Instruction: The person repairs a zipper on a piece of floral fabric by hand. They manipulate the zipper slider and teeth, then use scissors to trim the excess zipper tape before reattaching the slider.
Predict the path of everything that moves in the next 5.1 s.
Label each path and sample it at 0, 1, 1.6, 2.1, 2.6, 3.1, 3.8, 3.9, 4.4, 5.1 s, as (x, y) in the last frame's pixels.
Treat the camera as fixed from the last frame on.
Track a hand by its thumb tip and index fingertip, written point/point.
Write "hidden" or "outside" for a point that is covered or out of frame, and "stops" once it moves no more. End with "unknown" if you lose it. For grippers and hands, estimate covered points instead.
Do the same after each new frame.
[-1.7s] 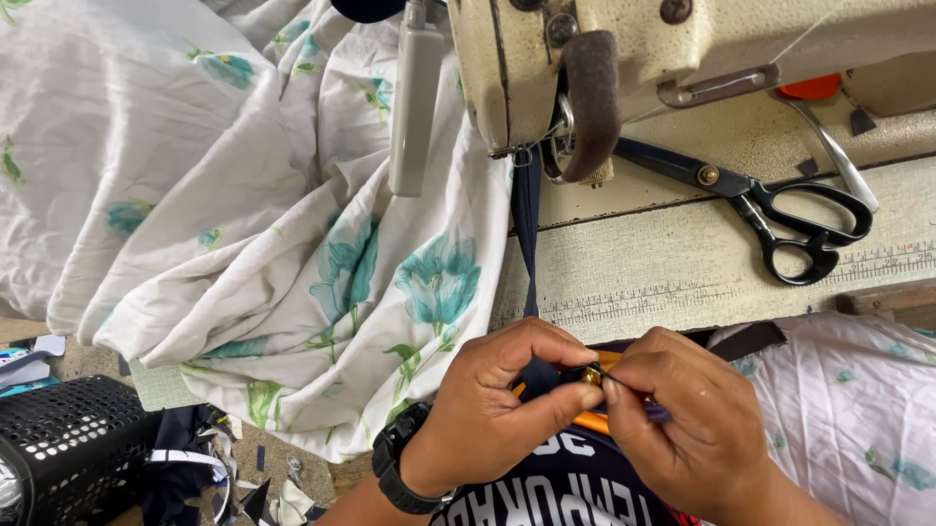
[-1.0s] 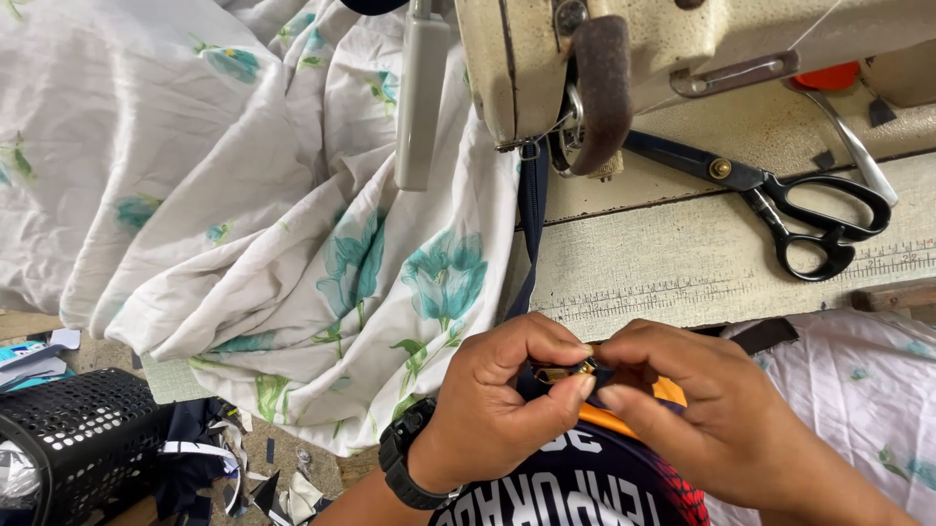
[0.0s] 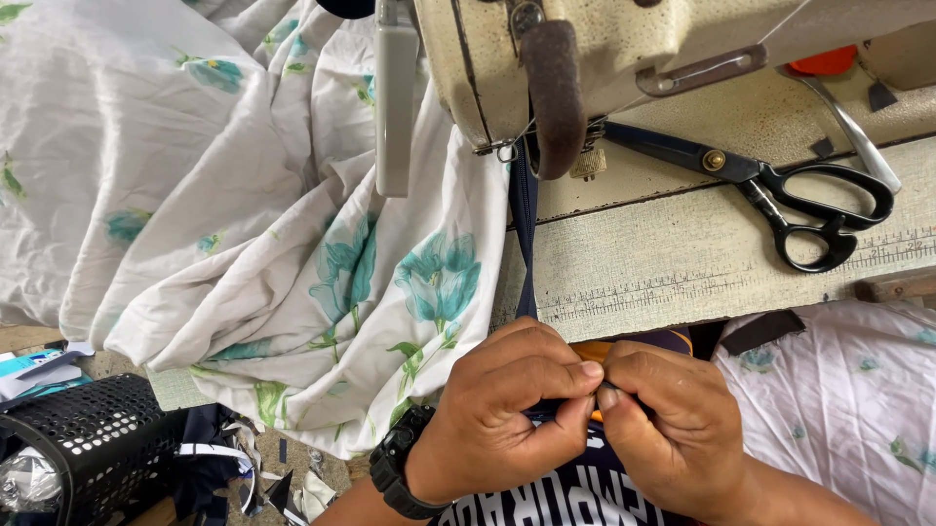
gold zipper slider: (592, 384) (597, 392) (569, 344) (590, 346) (597, 369) (600, 394) (610, 413) (607, 414) (578, 378) (584, 381)
left hand: (594, 385)/(596, 377) (592, 398)/(599, 381) (570, 358)/(582, 315) (575, 355)/(576, 343) (589, 382)/(588, 381) (581, 409)/(587, 404) (585, 433)/(599, 424) (590, 427)/(597, 425) (574, 377)/(581, 364) (577, 378)/(583, 365)
right hand: (608, 384)/(598, 399) (604, 392)/(601, 403) (592, 351)/(599, 381) (603, 353)/(606, 382) (608, 377)/(602, 379) (610, 395)/(614, 411) (612, 432)/(613, 414) (609, 435)/(610, 415) (594, 384)/(593, 403) (592, 375)/(621, 408)

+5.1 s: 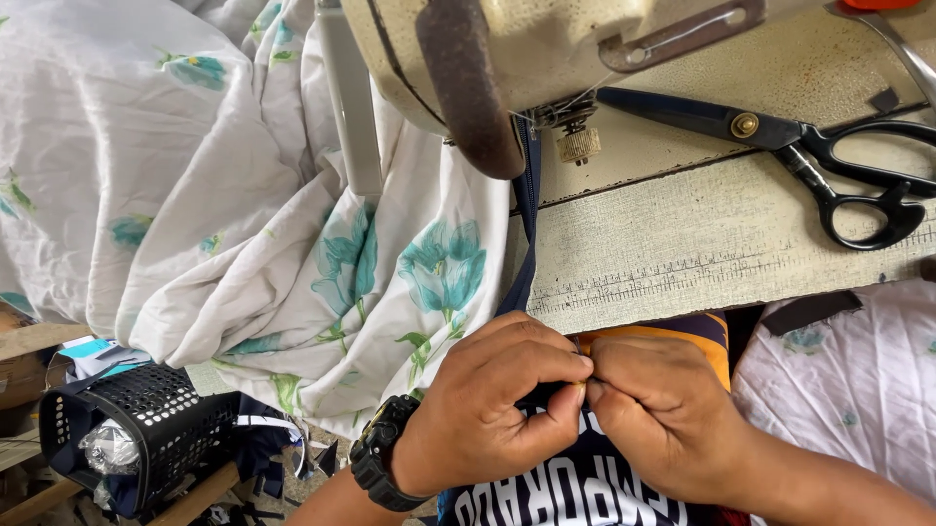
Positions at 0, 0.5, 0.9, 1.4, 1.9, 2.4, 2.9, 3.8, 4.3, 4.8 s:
gold zipper slider: (584, 383) (572, 362) (572, 372) (581, 378) (587, 370) (585, 377) (579, 392) (576, 378) (579, 359) (566, 368)
left hand: (577, 378)/(581, 366) (566, 378)/(568, 377) (565, 382)/(549, 355) (565, 378)/(563, 389) (581, 375)/(557, 349) (575, 389)/(560, 396) (573, 409)/(553, 418) (575, 392)/(547, 418) (570, 374)/(569, 391) (559, 382)/(536, 414)
right hand: (597, 374)/(628, 409) (585, 368)/(616, 404) (598, 381)/(590, 389) (604, 378)/(617, 400) (609, 372)/(619, 395) (603, 382)/(615, 400) (596, 392)/(609, 415) (592, 384)/(596, 386) (595, 366)/(612, 379) (572, 380)/(597, 384)

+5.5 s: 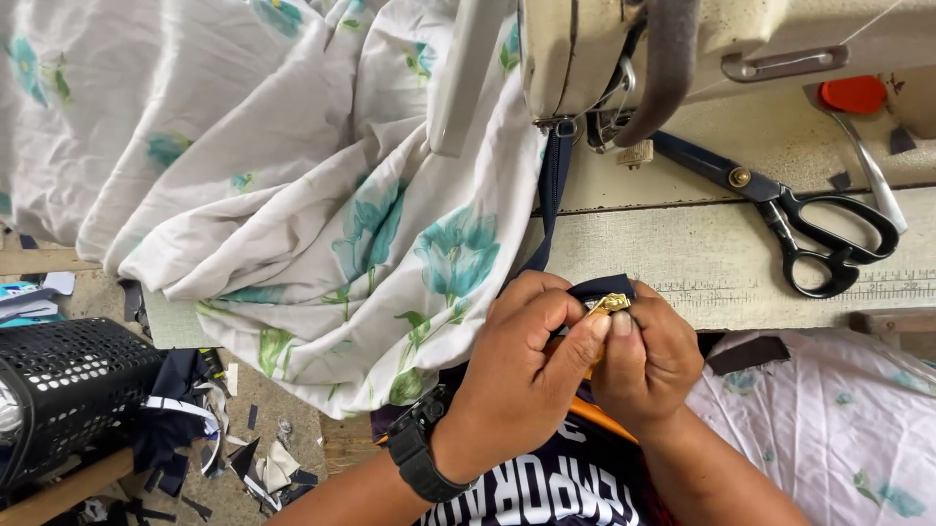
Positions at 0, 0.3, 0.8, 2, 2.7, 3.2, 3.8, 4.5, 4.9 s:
gold zipper slider: (613, 302) (602, 312) (590, 336) (577, 323) (558, 321) (560, 322) (576, 340) (559, 332) (557, 355)
navy zipper tape: (541, 251) (541, 255) (537, 260) (533, 267) (537, 269) (541, 262) (542, 272) (560, 279) (570, 295)
left hand: (599, 322)/(575, 347) (589, 326)/(565, 363) (586, 345)/(550, 373) (562, 328)/(560, 365) (544, 325)/(528, 362) (548, 326)/(531, 370) (570, 345)/(558, 355) (552, 340)/(558, 332) (558, 368)/(565, 344)
right hand: (628, 322)/(615, 343) (617, 338)/(605, 354) (597, 345)/(642, 377) (589, 332)/(583, 355) (576, 325)/(569, 343) (581, 328)/(580, 353) (595, 360)/(588, 370) (568, 361)/(576, 354) (588, 372)/(582, 363)

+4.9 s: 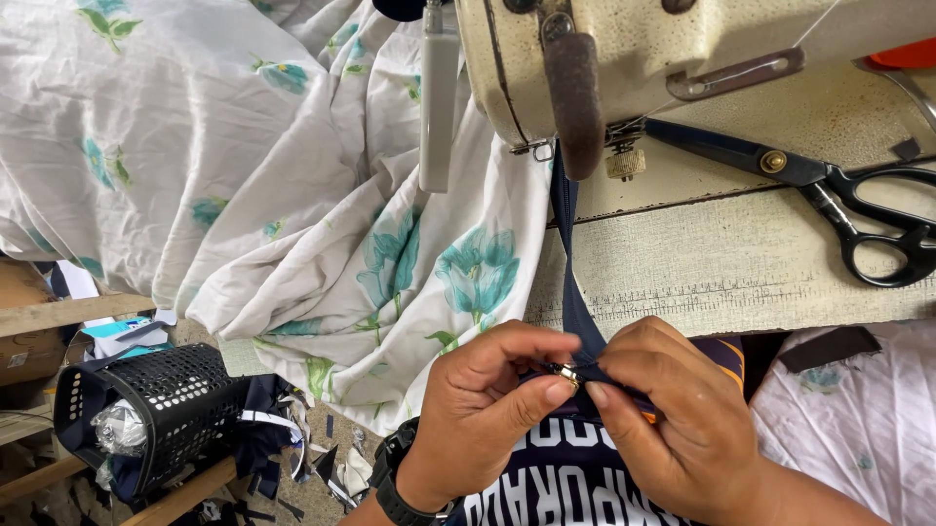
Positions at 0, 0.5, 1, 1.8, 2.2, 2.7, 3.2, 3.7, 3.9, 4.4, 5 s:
gold zipper slider: (566, 373) (591, 391) (575, 363) (555, 327) (554, 335) (591, 342) (568, 331) (576, 352) (574, 343) (565, 316) (540, 301)
navy zipper tape: (576, 310) (596, 307) (651, 354) (594, 292) (580, 283) (588, 292) (557, 275) (545, 285) (546, 287) (572, 292) (569, 305)
left hand: (568, 385)/(574, 360) (583, 403)/(580, 376) unknown
right hand: (599, 389)/(595, 378) (608, 382)/(597, 372) (735, 447)/(729, 402) (609, 333)/(625, 317) (561, 349)/(577, 337) (601, 352)/(610, 333) (606, 343)/(617, 304) (614, 363)/(606, 346) (604, 362)/(602, 346) (602, 342)/(603, 332) (747, 256)/(741, 247)

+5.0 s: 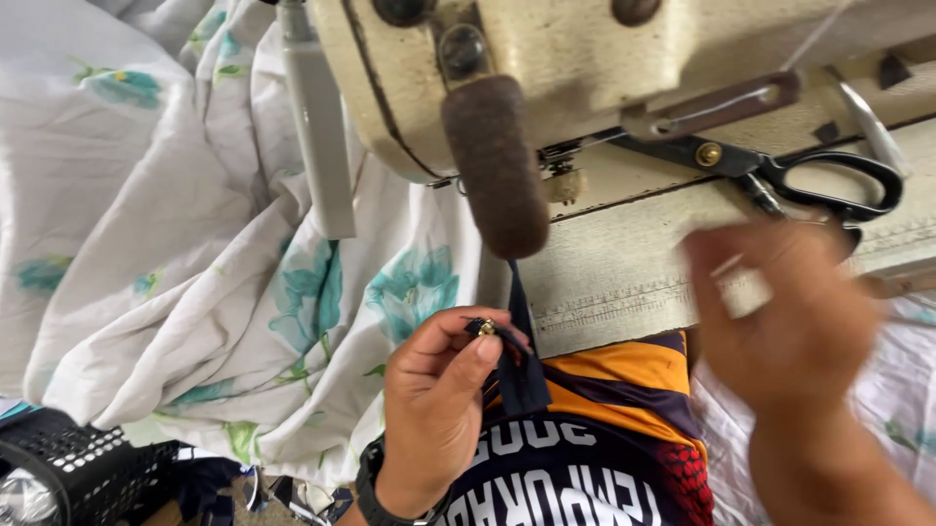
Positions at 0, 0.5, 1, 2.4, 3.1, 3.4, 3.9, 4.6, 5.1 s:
gold zipper slider: (487, 329) (499, 335) (493, 330) (523, 379) (521, 392) (524, 397) (519, 369) (517, 379) hidden
navy zipper tape: (519, 329) (516, 320) (506, 278) (515, 318) (511, 321) (512, 325) (521, 314) stops
left hand: (494, 339)/(503, 318) (507, 350)/(514, 322) (503, 338)/(512, 332) (512, 395)/(539, 379) (514, 403)/(535, 395) (519, 410)/(538, 403) (512, 378)/(538, 378) (493, 375)/(532, 404) (510, 384)/(516, 411)
right hand: (694, 255)/(687, 245) (818, 55)/(817, 92) unknown

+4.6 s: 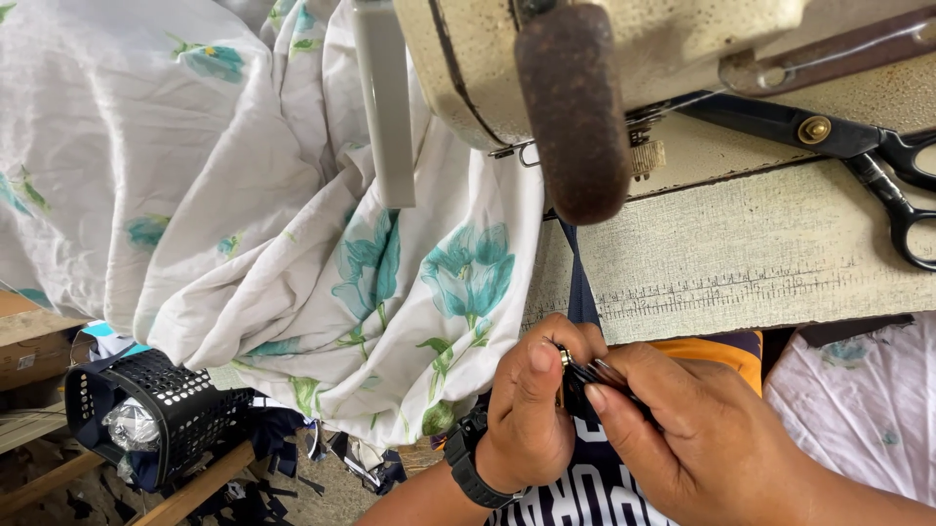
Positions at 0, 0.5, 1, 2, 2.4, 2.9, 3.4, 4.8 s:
gold zipper slider: (565, 357) hidden hidden (579, 377) (566, 370) (569, 370) (595, 444) (577, 345)
small dark thread snips: (610, 377) (603, 377) (599, 378) (614, 394) (610, 397) (608, 388) (635, 441) (598, 354)
left hand: (540, 350)/(579, 383) (556, 360)/(561, 389) (557, 356)/(563, 389) (576, 379)/(585, 392) (570, 371)/(570, 402) (571, 370)/(592, 372) (591, 467)/(609, 424) (578, 357)/(569, 389)
right hand: (602, 401)/(611, 397) (597, 402)/(620, 412) (589, 400)/(608, 412) (614, 413)/(612, 371) (598, 410)/(611, 341) (604, 395)/(613, 349) (627, 445)/(643, 421) (602, 361)/(581, 318)

